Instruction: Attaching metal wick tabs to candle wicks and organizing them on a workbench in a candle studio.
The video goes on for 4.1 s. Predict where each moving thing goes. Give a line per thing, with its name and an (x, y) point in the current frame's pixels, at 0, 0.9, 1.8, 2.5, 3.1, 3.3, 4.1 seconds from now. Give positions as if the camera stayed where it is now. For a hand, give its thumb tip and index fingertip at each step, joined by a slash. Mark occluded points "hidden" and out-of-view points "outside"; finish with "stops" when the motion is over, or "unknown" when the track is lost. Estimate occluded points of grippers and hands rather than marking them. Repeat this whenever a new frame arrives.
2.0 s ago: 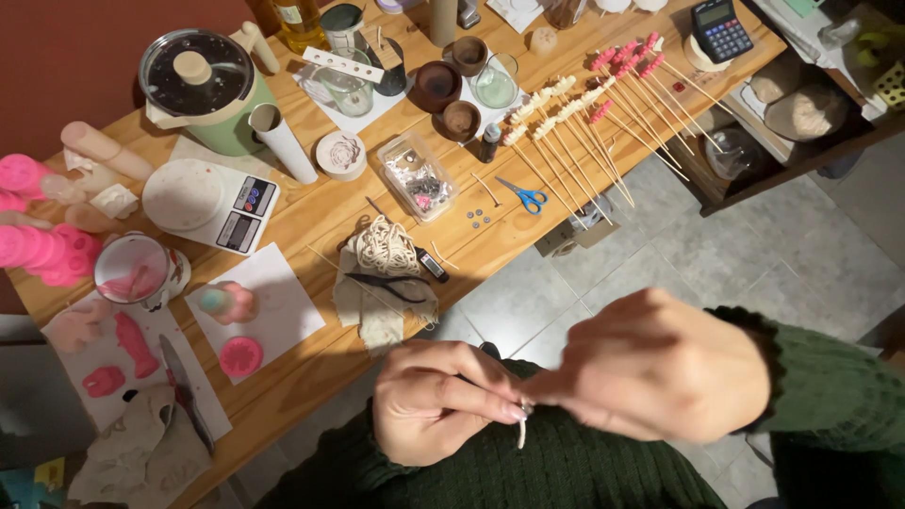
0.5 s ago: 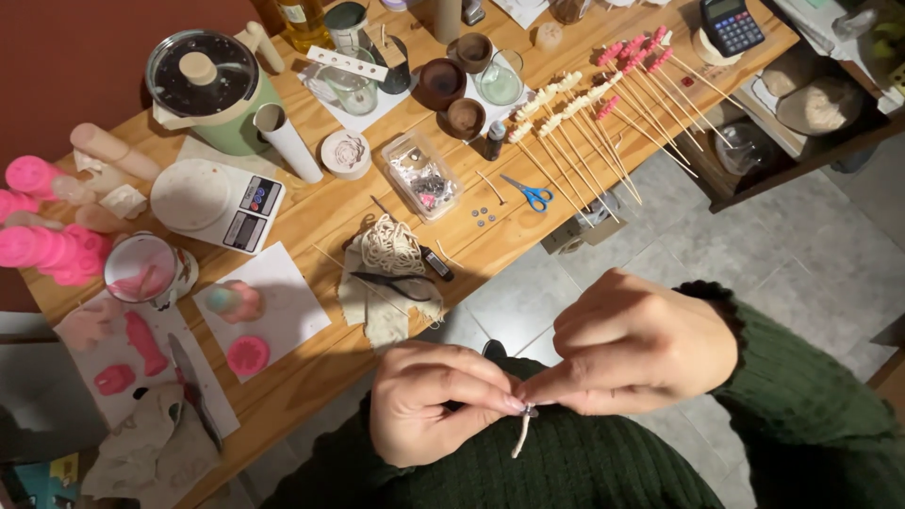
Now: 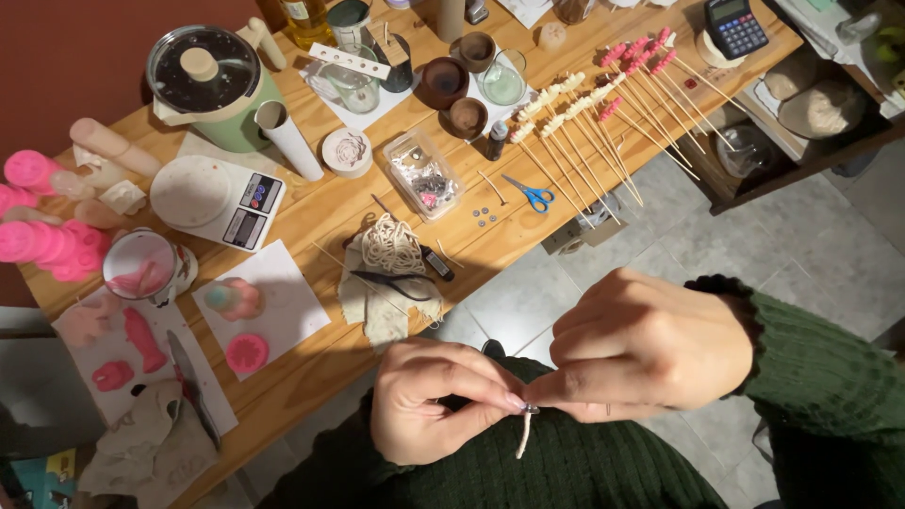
short white wick with metal tab: (525, 431) (526, 430) (533, 421) (480, 338) (475, 328) (453, 327) (408, 338)
thin metal needle: hidden hidden hidden hidden (499, 321) (468, 317) hidden
left hand: (518, 407)/(512, 408) (518, 405)/(516, 406) (522, 404)/(519, 409) (470, 332)/(471, 304) (463, 335)/(468, 316) (439, 336)/(445, 319) (390, 358)/(396, 333)
right hand: (548, 397)/(543, 391) (545, 396)/(539, 394) (548, 380)/(553, 382) (522, 320)/(515, 344) (526, 317)/(525, 309) (493, 317)/(489, 311) (424, 345)/(413, 338)

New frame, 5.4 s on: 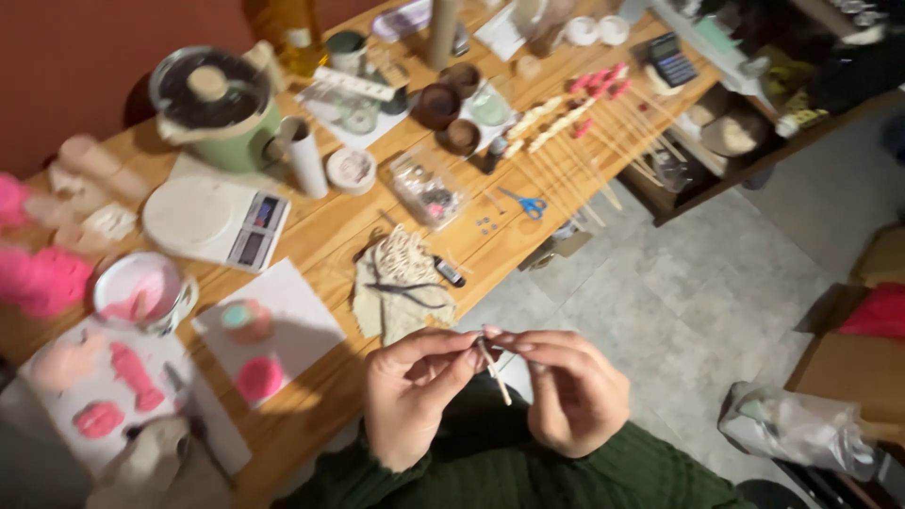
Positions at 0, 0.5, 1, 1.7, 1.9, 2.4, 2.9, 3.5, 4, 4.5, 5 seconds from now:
short white wick with metal tab: (495, 372) (522, 353) (522, 367) (514, 369) (518, 370) (524, 367) (522, 365) (524, 365) (523, 386) (525, 391) (519, 398)
left hand: (474, 364)/(475, 345) (495, 356)/(496, 342) (515, 348)/(522, 325) (509, 355)/(515, 333) (503, 355)/(498, 332) (502, 361)/(494, 349) (500, 360)/(493, 347) (502, 360)/(495, 348) (505, 373)/(499, 368) (513, 379)/(504, 376) (507, 380)/(496, 367)
right hand: (532, 354)/(523, 353) (536, 350)/(544, 347) (589, 356)/(587, 347) (559, 358)/(560, 354) (557, 359)/(560, 354) (550, 359)/(553, 361) (546, 358)/(547, 360) (538, 359)/(540, 365) (567, 374)/(567, 372) (567, 376)/(569, 379) (557, 382)/(560, 386)

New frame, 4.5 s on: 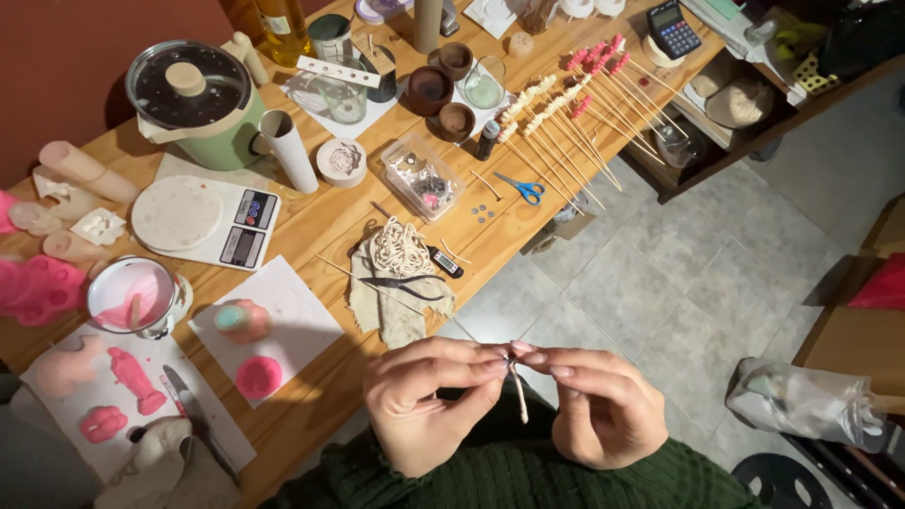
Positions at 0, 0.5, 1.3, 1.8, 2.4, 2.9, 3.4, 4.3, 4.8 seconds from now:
short white wick with metal tab: (518, 389) (511, 395) (506, 396) (507, 399) (510, 399) (515, 395) (518, 396) (506, 381) (502, 379)
left hand: (504, 377)/(494, 375) (499, 377)/(487, 366) (496, 386)/(484, 378) (498, 387)/(484, 386) (500, 388)/(486, 387) (498, 386)/(488, 381) (498, 383)/(489, 378) (492, 365)/(492, 346) (490, 363)/(483, 358)
right hand: (561, 371)/(562, 375) (551, 377)/(553, 383) (548, 380)/(552, 383) (553, 383)/(556, 389) (551, 384)/(556, 391) (549, 380)/(551, 383) (544, 379)/(548, 384) (578, 386)/(579, 373) (558, 364)/(555, 359)

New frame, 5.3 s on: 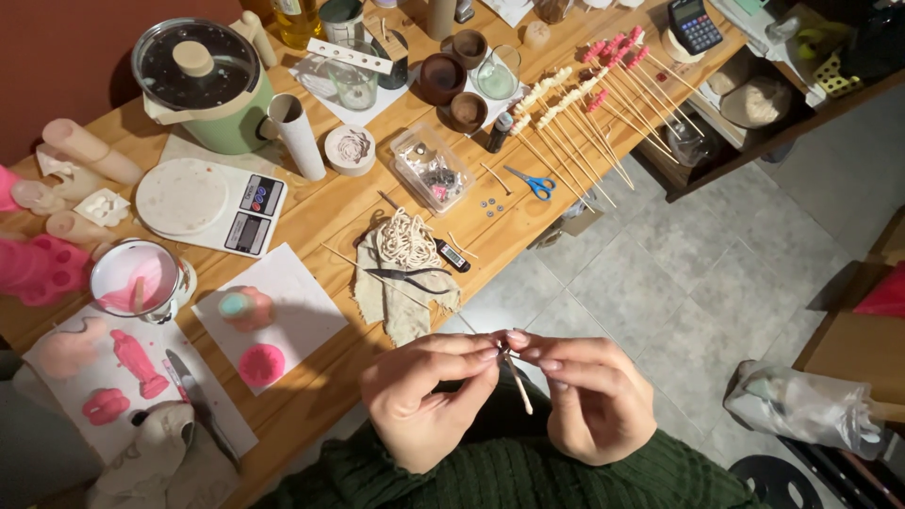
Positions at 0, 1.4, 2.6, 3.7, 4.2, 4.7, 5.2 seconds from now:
short white wick with metal tab: (518, 380) (512, 384) (525, 393) (524, 376) (523, 456) (556, 451) (621, 430)
left hand: (497, 359)/(485, 363) (499, 368)/(491, 351) (505, 380)/(497, 372) (502, 368)/(494, 357) (531, 429)/(525, 425) (553, 435)/(545, 426) (603, 415)/(610, 407)
right hand: (547, 367)/(552, 370) (553, 366)/(563, 371) (541, 381)/(550, 386) (523, 371)/(532, 367) (585, 375)/(555, 383) (585, 410)/(575, 420) (657, 373)/(648, 396)

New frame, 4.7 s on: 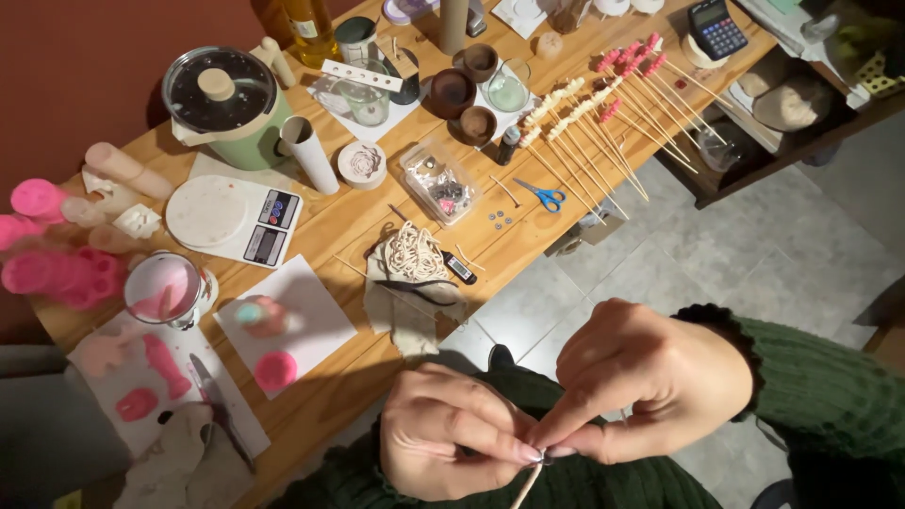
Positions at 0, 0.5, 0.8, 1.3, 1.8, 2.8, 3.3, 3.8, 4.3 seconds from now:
short white wick with metal tab: (530, 481) (596, 463) (619, 462) (639, 454) (613, 419) (543, 340) (541, 338) (535, 333) (499, 347)
left hand: (533, 462)/(522, 455) (586, 444)/(588, 438) (603, 444)/(605, 437) (640, 448)/(636, 454) (591, 390)/(604, 376) (547, 357)/(539, 324) (545, 360)/(534, 327) (534, 357)/(522, 328) (493, 359)/(484, 343)
right hand: (560, 441)/(546, 452) (634, 406)/(623, 430) (643, 407)/(644, 426) (643, 388)/(649, 394) (625, 373)/(635, 372) (606, 328)/(603, 321) (593, 329)/(588, 327) (579, 334)/(576, 332) (519, 348)/(513, 338)

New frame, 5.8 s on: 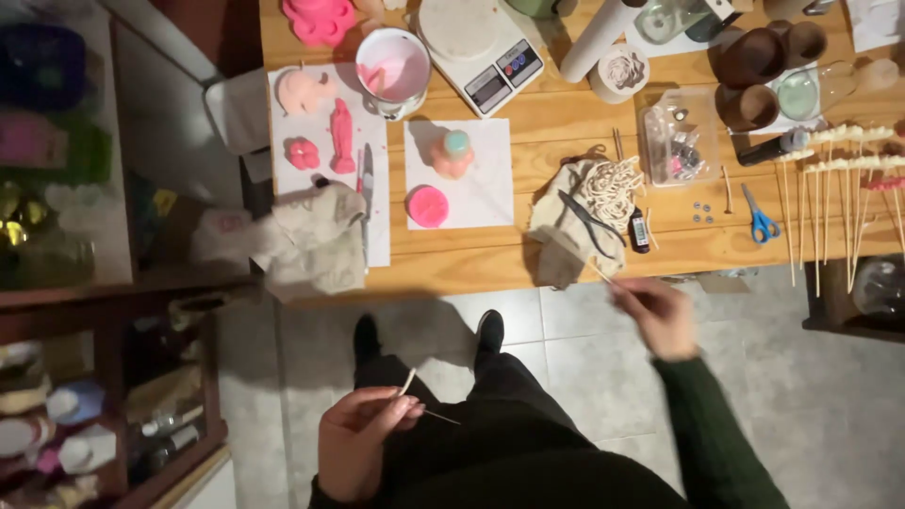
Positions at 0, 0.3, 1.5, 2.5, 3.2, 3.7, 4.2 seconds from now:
short white wick with metal tab: (406, 386) (345, 374) hidden (332, 453) (327, 450) (335, 402) (409, 385)
thin metal needle: (441, 417) (370, 412) hidden hidden (345, 489) (353, 436) (399, 419)
wooden skewer: (605, 277) (645, 443) (479, 223) (457, 218) (463, 224) (439, 216) (439, 216)
left hand: (398, 408)/(396, 394) (328, 395)/(333, 377) unknown
right hand: (618, 294)/(616, 286) (673, 456)/(669, 439) (480, 232)/(477, 226) (473, 232)/(469, 225) (485, 251)/(499, 229) (363, 407)/(358, 395) (394, 438)/(403, 426)

